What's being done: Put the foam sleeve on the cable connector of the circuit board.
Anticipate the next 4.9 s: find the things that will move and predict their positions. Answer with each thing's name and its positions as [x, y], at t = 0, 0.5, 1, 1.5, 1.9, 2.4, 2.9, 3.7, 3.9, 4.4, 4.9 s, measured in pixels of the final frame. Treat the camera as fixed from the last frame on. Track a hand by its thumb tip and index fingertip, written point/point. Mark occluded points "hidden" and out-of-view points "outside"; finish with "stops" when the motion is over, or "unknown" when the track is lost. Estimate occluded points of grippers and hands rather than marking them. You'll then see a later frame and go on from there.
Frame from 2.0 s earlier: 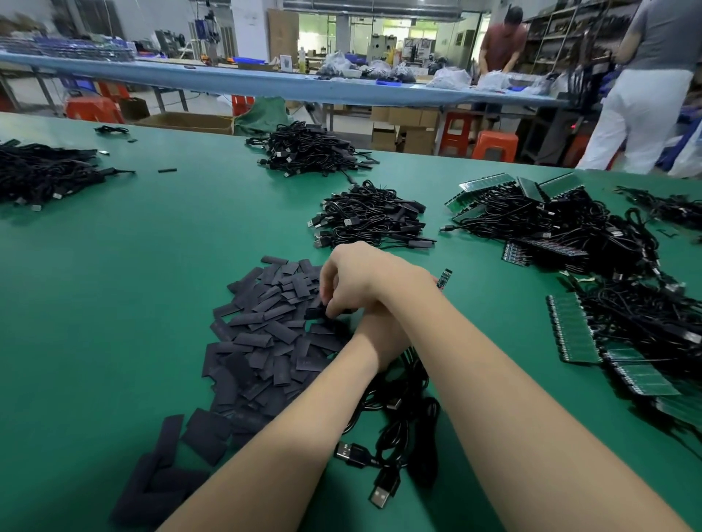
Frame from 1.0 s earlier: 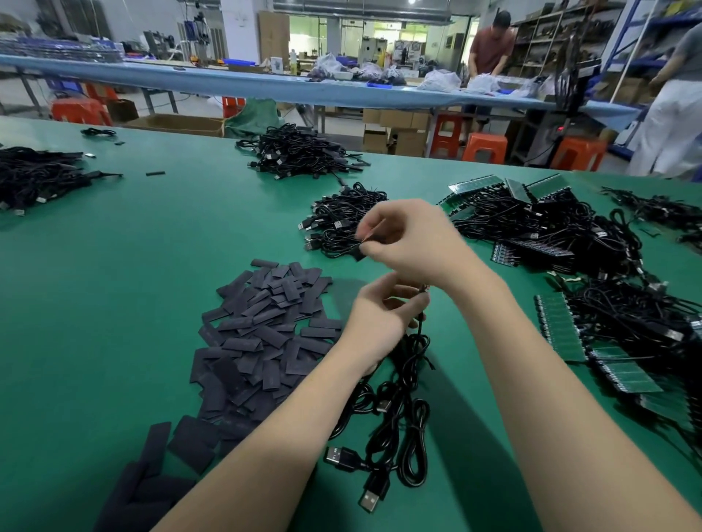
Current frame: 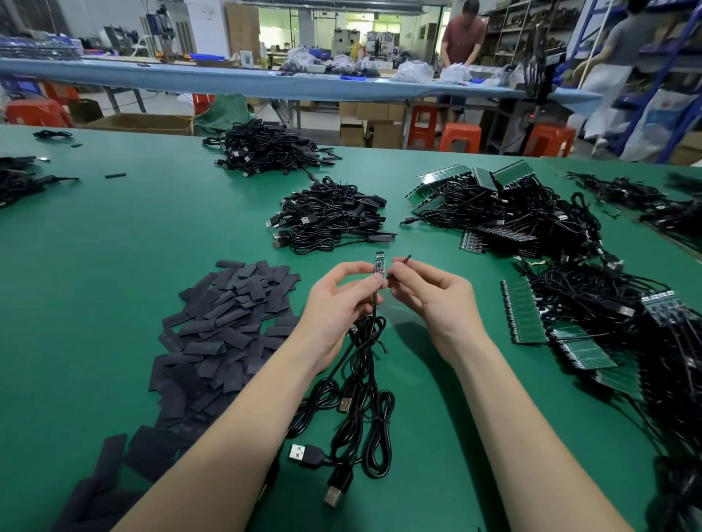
black foam sleeve: [403, 263] [418, 254] [416, 254] [415, 262] [416, 267] [415, 271] [417, 272] [408, 280] stops
left hand: [380, 280]/[377, 269] [385, 287]/[390, 280] [383, 286]/[388, 281] [383, 287]/[390, 283] [385, 288]/[395, 285] [386, 291]/[380, 287] [398, 299]/[395, 290] [397, 303]/[388, 293] [398, 300]/[393, 292] stops
right hand: [394, 270]/[393, 266] [414, 259]/[411, 255] [411, 256]/[408, 252] [413, 262]/[406, 261] [416, 272]/[406, 263] [412, 279]/[403, 270] [416, 277]/[408, 271] [405, 286]/[396, 281] [408, 282]/[398, 281] stops

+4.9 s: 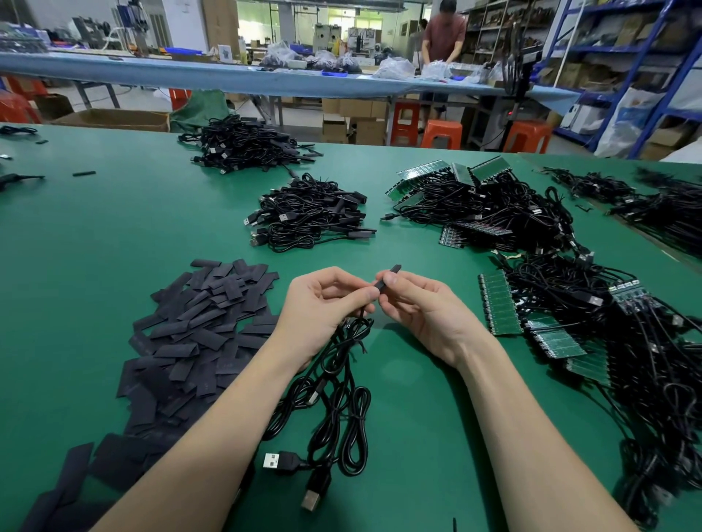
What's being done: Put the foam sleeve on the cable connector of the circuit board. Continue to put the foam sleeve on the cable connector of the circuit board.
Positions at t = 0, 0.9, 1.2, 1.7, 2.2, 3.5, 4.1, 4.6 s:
black foam sleeve: [387, 277] [380, 274] [377, 275] [375, 268] [403, 256] hidden hidden hidden
black USB cable with circuit board: [339, 344] [334, 344] [334, 343] [332, 343] [340, 325] [308, 204] stops
black USB cable with circuit board: [292, 399] [290, 401] [289, 400] [291, 402] [290, 400] [284, 405] [289, 407] [298, 379]
black USB cable with circuit board: [324, 435] [322, 436] [323, 435] [324, 436] [326, 428] [327, 420] [329, 425] [331, 403]
black USB cable with circuit board: [354, 431] [354, 431] [354, 430] [354, 431] [353, 429] [354, 427] [356, 434] [357, 408]
left hand: [379, 295]/[372, 291] [371, 292]/[365, 290] [369, 290]/[364, 288] [366, 287]/[360, 285] [384, 301]/[373, 289] [346, 207]/[340, 206] [329, 249]/[333, 258] [363, 264]/[366, 268]
right hand: [385, 277]/[374, 277] [385, 265]/[382, 254] [382, 267]/[381, 252] [376, 265]/[375, 251] [406, 252]/[408, 241] [377, 268]/[370, 270] [335, 315]/[336, 309] [360, 275]/[358, 269]

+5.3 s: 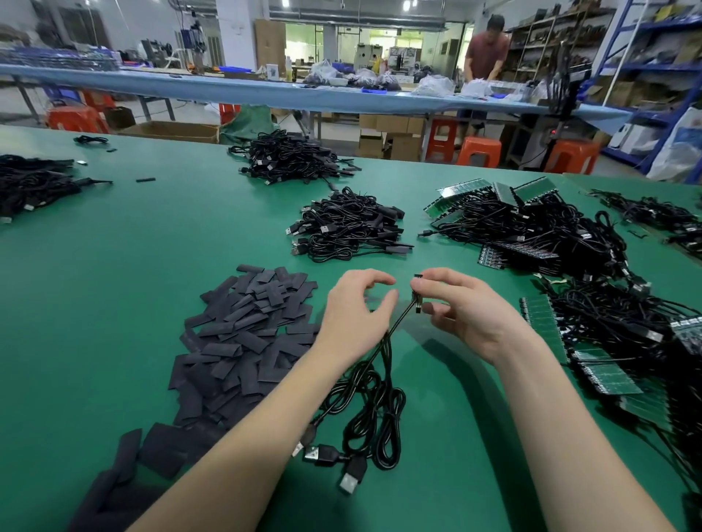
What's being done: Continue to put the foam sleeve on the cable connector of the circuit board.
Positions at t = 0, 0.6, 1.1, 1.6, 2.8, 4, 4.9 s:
black foam sleeve: hidden hidden hidden [351, 243] [433, 271] [433, 280] [422, 283]
left hand: [396, 290]/[397, 282] [409, 307]/[404, 305] unknown
right hand: [406, 285]/[415, 279] [393, 262]/[391, 263] [304, 298]/[275, 308] [341, 253]/[341, 241] [432, 276]/[427, 267] [431, 286]/[423, 276] [420, 293]/[414, 279]

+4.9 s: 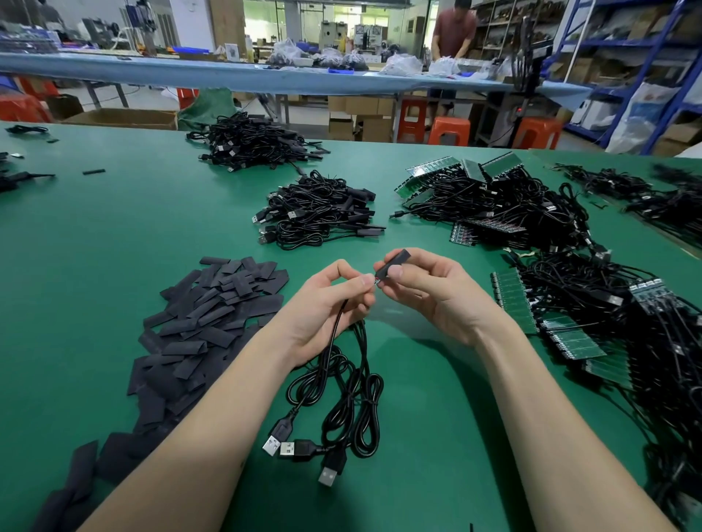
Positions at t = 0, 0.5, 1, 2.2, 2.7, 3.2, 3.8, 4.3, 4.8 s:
black foam sleeve: [393, 264] [390, 268] [408, 269] [401, 271] [403, 274] [393, 265] [391, 260] [389, 257] [386, 258]
black USB cable with circuit board: [311, 378] [311, 378] [316, 376] [321, 376] [321, 377] [321, 376] [324, 368] stops
left hand: [373, 281]/[356, 283] [370, 279]/[354, 282] [390, 292]/[387, 285] [389, 291]/[386, 281] [391, 294]/[388, 290] [386, 285]/[380, 282] [383, 282]/[380, 278] [379, 277]/[377, 273] [377, 279]/[375, 276]
right hand: [391, 275]/[385, 261] [386, 278]/[381, 260] [406, 272]/[397, 262] [396, 274]/[387, 266] [398, 276]/[390, 271] [394, 261]/[386, 240] [385, 258]/[395, 234] [388, 255]/[392, 237] [385, 255]/[388, 241]

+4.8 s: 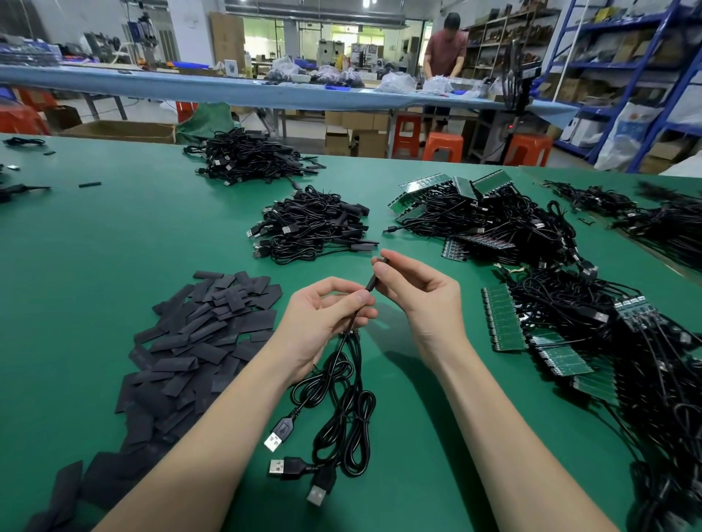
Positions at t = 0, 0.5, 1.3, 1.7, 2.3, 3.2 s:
black foam sleeve: [377, 274] [412, 267] [430, 236] [390, 201] hidden hidden
black USB cable with circuit board: [315, 384] [331, 354] [347, 278] [323, 199] [315, 214] [313, 215]
black USB cable with circuit board: [330, 429] [332, 417] [332, 417] [332, 417] [332, 417] [339, 413]
left hand: [368, 295]/[366, 292] [384, 322]/[382, 302] [357, 276]/[358, 264] [319, 191]/[324, 185] [348, 227]/[346, 226] [347, 265]/[351, 273]
right hand: [376, 271]/[379, 257] [418, 257]/[423, 255] [438, 264]/[427, 265] [380, 277]/[370, 286] [374, 284]/[366, 292] [353, 284]/[358, 278]

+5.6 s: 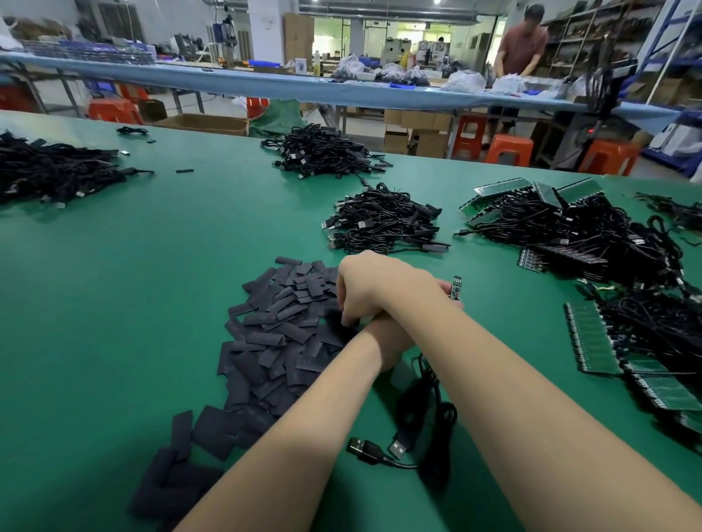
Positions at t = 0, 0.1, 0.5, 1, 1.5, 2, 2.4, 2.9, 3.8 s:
black foam sleeve: hidden [338, 308] [437, 235] [489, 273] [488, 275] [494, 283] [500, 301] [485, 299] [484, 291]
black USB cable with circuit board: hidden hidden [404, 387] [396, 390] [394, 391] [393, 397] [389, 401] [390, 401] [395, 380]
black USB cable with circuit board: hidden hidden [436, 440] [434, 445] [435, 448] [436, 454] [435, 463] stops
right hand: [345, 317]/[344, 300] [347, 304]/[344, 295] [430, 240]/[444, 236] [481, 280]/[479, 268] [478, 280]/[474, 269] [486, 291]/[480, 279] [495, 310]/[486, 296] [479, 309]/[476, 294] [479, 291]/[472, 288]

